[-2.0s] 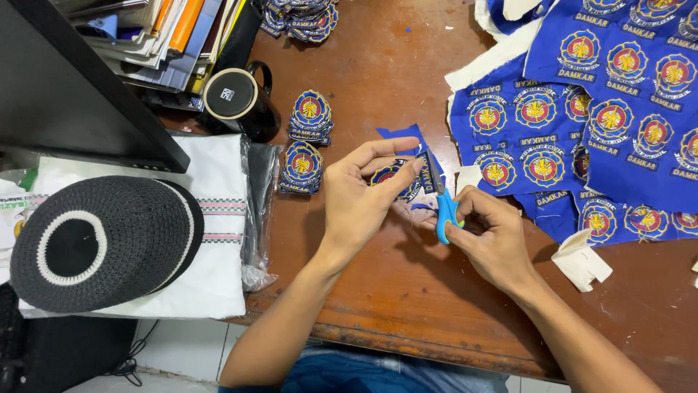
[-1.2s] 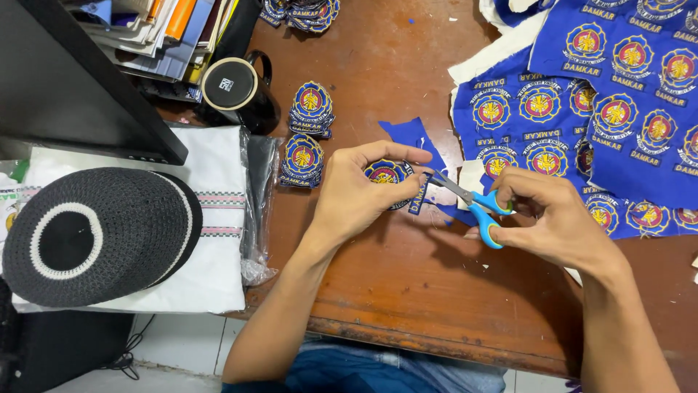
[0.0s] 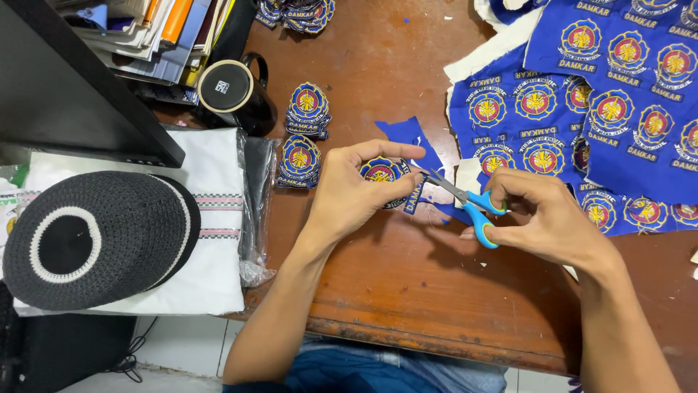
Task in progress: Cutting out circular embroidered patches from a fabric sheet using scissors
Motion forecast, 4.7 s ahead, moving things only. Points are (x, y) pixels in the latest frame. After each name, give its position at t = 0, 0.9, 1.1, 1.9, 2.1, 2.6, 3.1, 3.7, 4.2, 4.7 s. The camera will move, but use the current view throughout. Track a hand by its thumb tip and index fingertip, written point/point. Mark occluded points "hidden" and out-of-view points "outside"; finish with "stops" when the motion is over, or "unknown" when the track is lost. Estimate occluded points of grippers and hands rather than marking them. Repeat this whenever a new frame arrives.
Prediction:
blue-handled scissors: (467, 200) (466, 201) (464, 200) (467, 200) (466, 201) (466, 201) (476, 195) (460, 193) (450, 192) (450, 193)
embroidered DAMKAR patch: (389, 180) (389, 180) (390, 180) (388, 178) (388, 178) (387, 177) (387, 176) (396, 186) (404, 184) (402, 182)
left hand: (419, 177)/(423, 155) (419, 176)/(422, 155) (421, 177)/(423, 156) (421, 174)/(421, 154) (419, 171)/(420, 153) (418, 172)/(421, 153) (419, 170)/(419, 153) (418, 163)/(418, 150) (427, 160)/(421, 141) (425, 159)/(418, 139)
right hand: (474, 231)/(509, 220) (472, 234)/(508, 225) (470, 233)/(506, 224) (470, 235)/(508, 226) (474, 229)/(507, 227) (480, 228)/(504, 225) (476, 221)/(512, 220) (448, 229)/(486, 219) (450, 218)/(469, 214) (455, 217)/(471, 215)

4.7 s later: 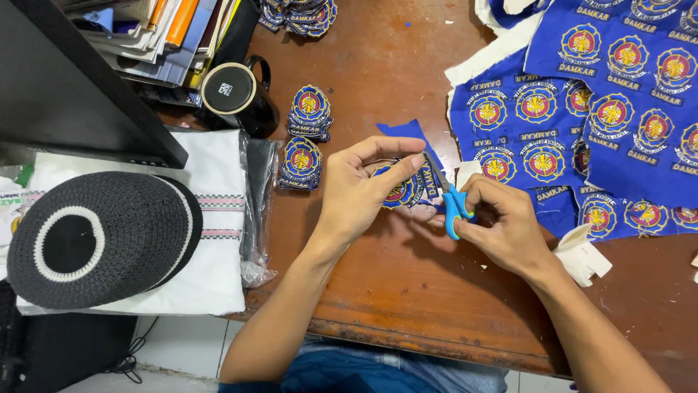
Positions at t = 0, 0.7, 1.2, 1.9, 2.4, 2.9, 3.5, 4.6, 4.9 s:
blue-handled scissors: (450, 194) (482, 172) (484, 174) (466, 192) (471, 193) (469, 199) (466, 215) (454, 209) (452, 206)
embroidered DAMKAR patch: (402, 183) (411, 189) (430, 186) (398, 140) (404, 137) (423, 143) (434, 147) (423, 136) (421, 132)
left hand: (426, 160)/(419, 141) (434, 175)/(431, 157) (463, 200)/(448, 176) (412, 162)/(412, 146) (407, 164)/(408, 161) (408, 170)/(410, 145) (416, 184)/(418, 151) (412, 169)/(402, 135) (413, 166)/(401, 131)
right hand: (455, 219)/(471, 217) (455, 195)/(476, 208) (455, 194)/(483, 207) (462, 223)/(502, 210) (483, 214)/(505, 217) (478, 225)/(488, 220) (470, 254)/(498, 248) (446, 246)/(470, 245) (445, 244)/(466, 245)

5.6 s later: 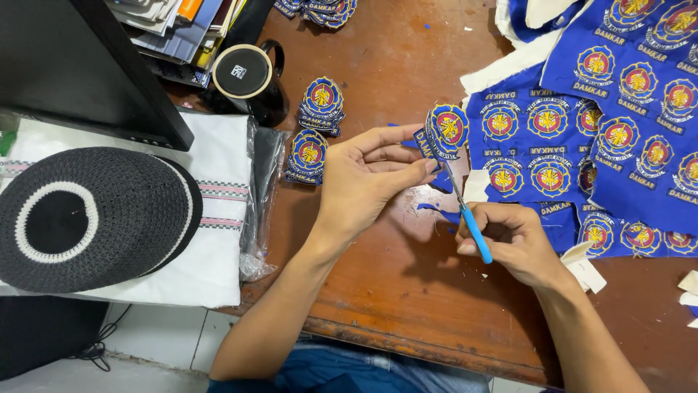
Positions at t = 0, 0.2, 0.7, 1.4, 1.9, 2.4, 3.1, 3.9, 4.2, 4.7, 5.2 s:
blue-handled scissors: (465, 211) (465, 211) (464, 211) (465, 211) (464, 211) (483, 209) (536, 167) stops
embroidered DAMKAR patch: (444, 132) (445, 134) (446, 137) (448, 139) (450, 139) (450, 131) (495, 185) (505, 199) (507, 201) (504, 198) (499, 196)
left hand: (435, 166)/(420, 129) (435, 167)/(423, 131) (436, 168)/(424, 130) (438, 170)/(426, 134) (440, 171)/(428, 136) (436, 169)/(426, 130) (480, 199)/(470, 175) (487, 207)/(496, 207) (490, 210)/(491, 209) (482, 191)/(487, 194) (470, 204)/(472, 204)
right hand: (454, 246)/(475, 250) (454, 248)/(478, 252) (447, 248)/(476, 256) (449, 247)/(478, 252) (448, 246)/(475, 251) (474, 249)/(501, 253) (508, 181)/(532, 201) (518, 197)/(540, 207) stops

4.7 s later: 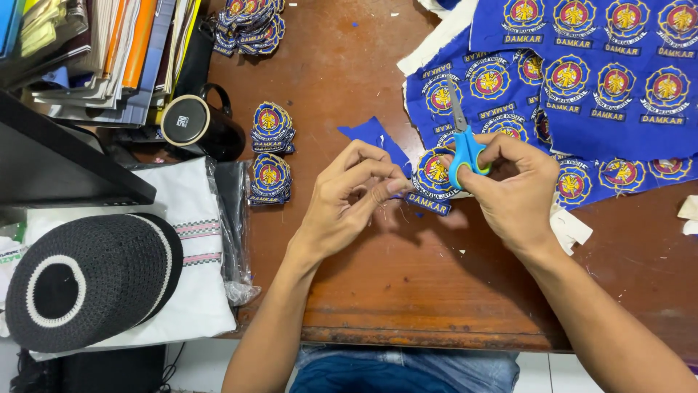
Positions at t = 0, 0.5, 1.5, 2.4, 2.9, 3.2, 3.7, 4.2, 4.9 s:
blue-handled scissors: (464, 136) (466, 136) (413, 184) (412, 182) stops
embroidered DAMKAR patch: (435, 177) (435, 175) (371, 162) (376, 176) (380, 175) (383, 169) (381, 160) (392, 148) (397, 140)
left hand: (399, 178)/(404, 180) (402, 192)/(403, 191) (362, 161)/(358, 154) (355, 163)/(358, 158) (362, 168)/(364, 162) (365, 166)/(366, 158) (361, 158)/(362, 150) (370, 152)/(368, 145) (367, 152)/(367, 142)
right hand: (463, 168)/(482, 174) (464, 166)/(483, 173) (409, 200)/(442, 190) (416, 198)/(442, 195) (418, 195)/(444, 193) (420, 192)/(446, 191) (423, 194)/(448, 194) (415, 197)/(446, 196) (412, 198)/(445, 199)

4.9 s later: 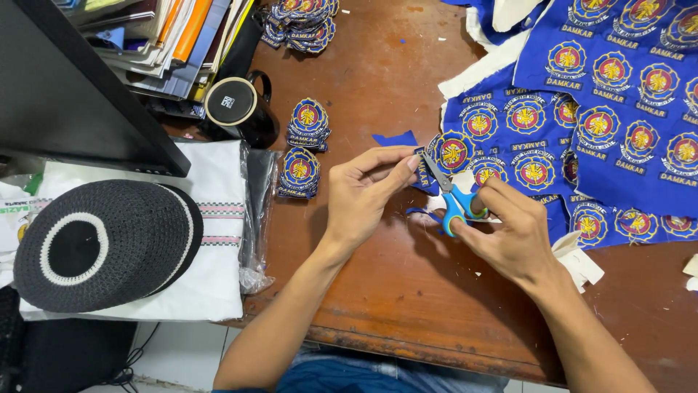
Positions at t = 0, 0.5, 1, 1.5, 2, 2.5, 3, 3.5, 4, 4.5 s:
blue-handled scissors: (450, 193) (448, 193) (448, 192) (446, 192) (447, 192) (448, 193) (448, 191) (462, 184) (489, 174) (468, 207)
embroidered DAMKAR patch: (447, 155) (447, 154) (447, 154) (447, 154) (448, 154) (447, 155) (444, 154) (437, 163) (425, 169) (393, 194)
left hand: (417, 162)/(416, 152) (416, 161)/(414, 153) (416, 160)/(415, 155) (415, 162)/(413, 155) (417, 162)/(416, 156) (418, 162)/(416, 156) (417, 161)/(415, 155) (411, 162)/(408, 156) (403, 157)/(401, 155) (408, 169)/(413, 160)
right hand: (447, 213)/(479, 219) (445, 212)/(478, 220) (445, 208)/(477, 219) (445, 210)/(476, 219) (446, 211)/(476, 218) (446, 212)/(476, 216) (448, 210)/(475, 218) (462, 200)/(486, 204) (494, 196)/(496, 190) (460, 244)/(498, 245)

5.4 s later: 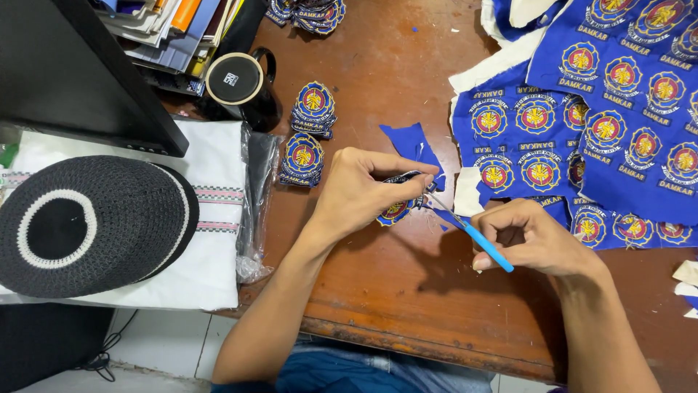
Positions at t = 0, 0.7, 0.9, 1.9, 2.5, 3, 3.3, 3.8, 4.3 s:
blue-handled scissors: (468, 227) (473, 230) (482, 218) (470, 213) stops
embroidered DAMKAR patch: (397, 201) (401, 198) (407, 190) (415, 189) stops
left hand: (429, 179)/(435, 170) (429, 173)/(432, 165) (420, 153)/(434, 154) (428, 171)/(438, 152) stops
right hand: (472, 269)/(505, 263) (475, 271)/(512, 260) (480, 258)/(526, 250) (469, 245)/(494, 245) (463, 250)/(481, 249) stops

